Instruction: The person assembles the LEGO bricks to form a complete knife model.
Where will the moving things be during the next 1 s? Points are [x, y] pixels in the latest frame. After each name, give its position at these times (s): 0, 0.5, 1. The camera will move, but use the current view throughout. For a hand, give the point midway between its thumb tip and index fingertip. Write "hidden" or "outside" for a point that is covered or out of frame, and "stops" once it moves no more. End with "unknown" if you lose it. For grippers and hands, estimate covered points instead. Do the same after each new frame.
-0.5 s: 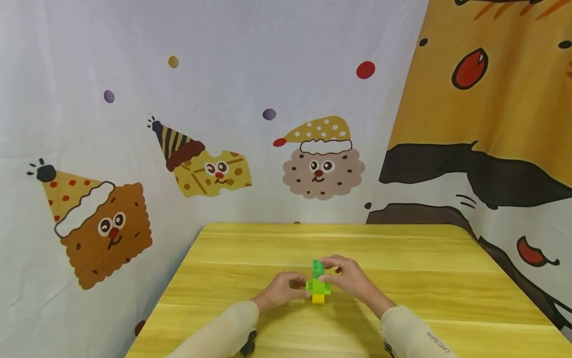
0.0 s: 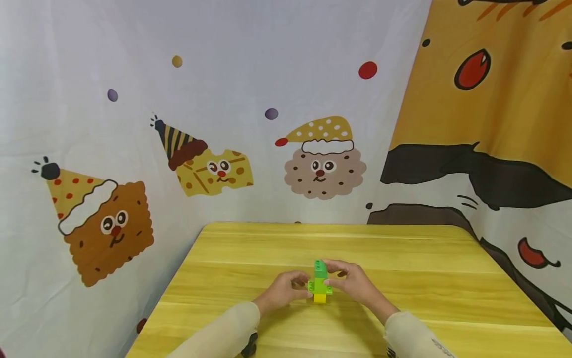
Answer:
left hand: [314, 288] [314, 276] [316, 272]

